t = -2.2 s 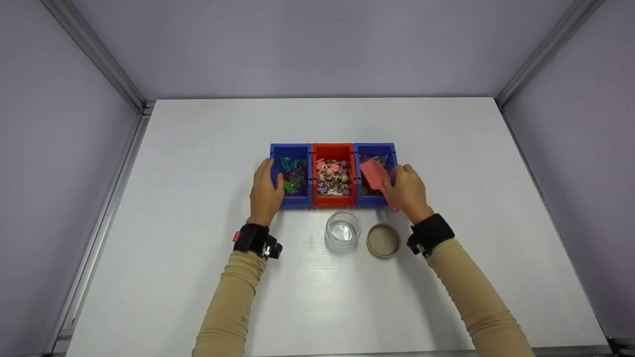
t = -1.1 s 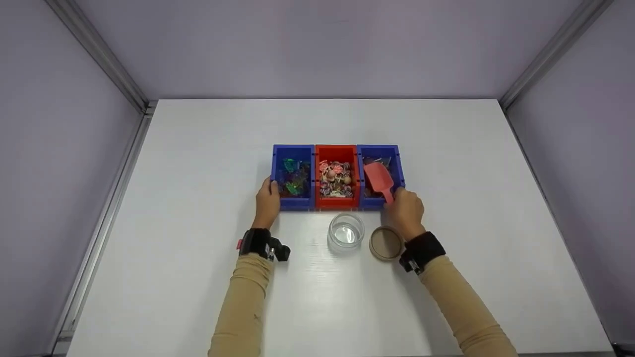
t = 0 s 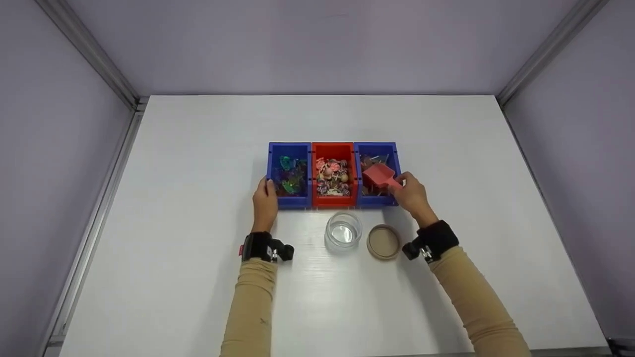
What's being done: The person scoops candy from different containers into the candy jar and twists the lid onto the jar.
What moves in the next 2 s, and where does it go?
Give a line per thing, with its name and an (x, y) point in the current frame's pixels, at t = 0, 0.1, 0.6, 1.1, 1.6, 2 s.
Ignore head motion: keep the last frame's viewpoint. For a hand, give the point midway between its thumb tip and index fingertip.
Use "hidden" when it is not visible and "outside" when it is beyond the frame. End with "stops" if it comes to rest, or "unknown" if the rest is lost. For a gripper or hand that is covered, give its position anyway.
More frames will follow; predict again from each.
right hand: (393, 185) (394, 185) (394, 181) (398, 179) (398, 172) (393, 169)

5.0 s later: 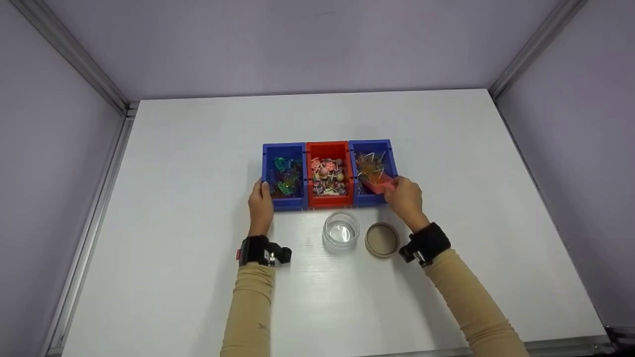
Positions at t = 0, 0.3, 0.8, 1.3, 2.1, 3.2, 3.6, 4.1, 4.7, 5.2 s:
pink plastic scoop: (380, 184) (380, 184) (380, 182) (380, 182) (381, 182) (386, 180) (389, 181) (381, 195) (377, 217) (375, 226)
right hand: (389, 186) (389, 188) (388, 190) (389, 192) (390, 192) (397, 191) (401, 193) (398, 204) (396, 222) (392, 229)

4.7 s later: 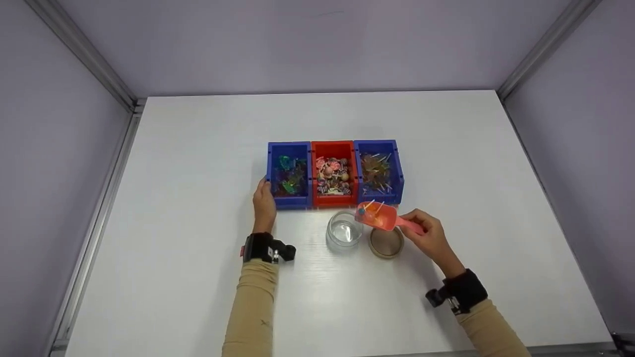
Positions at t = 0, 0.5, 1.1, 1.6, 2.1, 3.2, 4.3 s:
pink plastic scoop: (381, 217) (379, 227) (379, 227) (377, 226) (377, 226) (385, 212) (389, 181)
right hand: (400, 223) (396, 229) (397, 230) (395, 227) (396, 226) (401, 211) (399, 169)

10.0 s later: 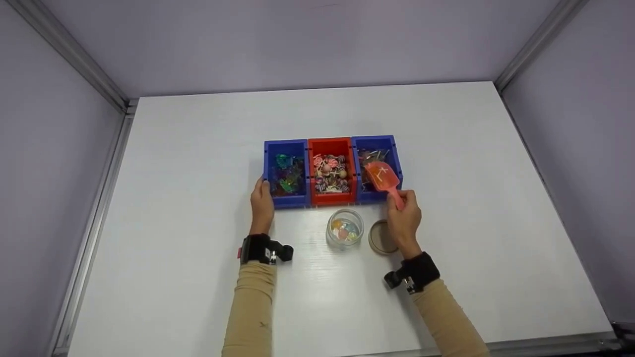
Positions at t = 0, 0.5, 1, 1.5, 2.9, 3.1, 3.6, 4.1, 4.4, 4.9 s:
pink plastic scoop: (383, 178) (380, 182) (379, 193) (378, 212) (376, 230) (375, 229) (376, 230) (375, 231) (379, 226) (391, 205)
right hand: (392, 193) (393, 196) (395, 206) (396, 222) (393, 234) (391, 232) (393, 233) (392, 233) (396, 227) (409, 201)

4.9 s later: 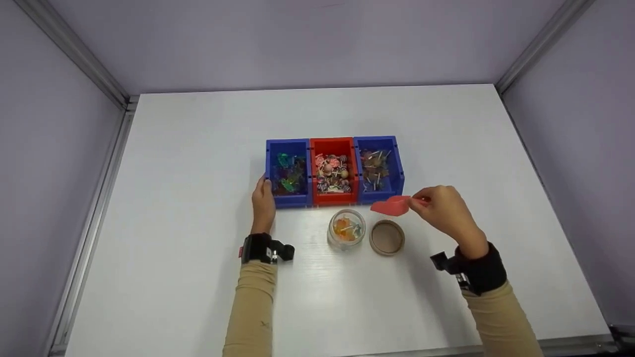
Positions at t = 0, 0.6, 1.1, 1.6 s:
pink plastic scoop: (393, 205) (388, 184) (384, 179) (378, 179)
right hand: (412, 202) (405, 178) (395, 173) (384, 162)

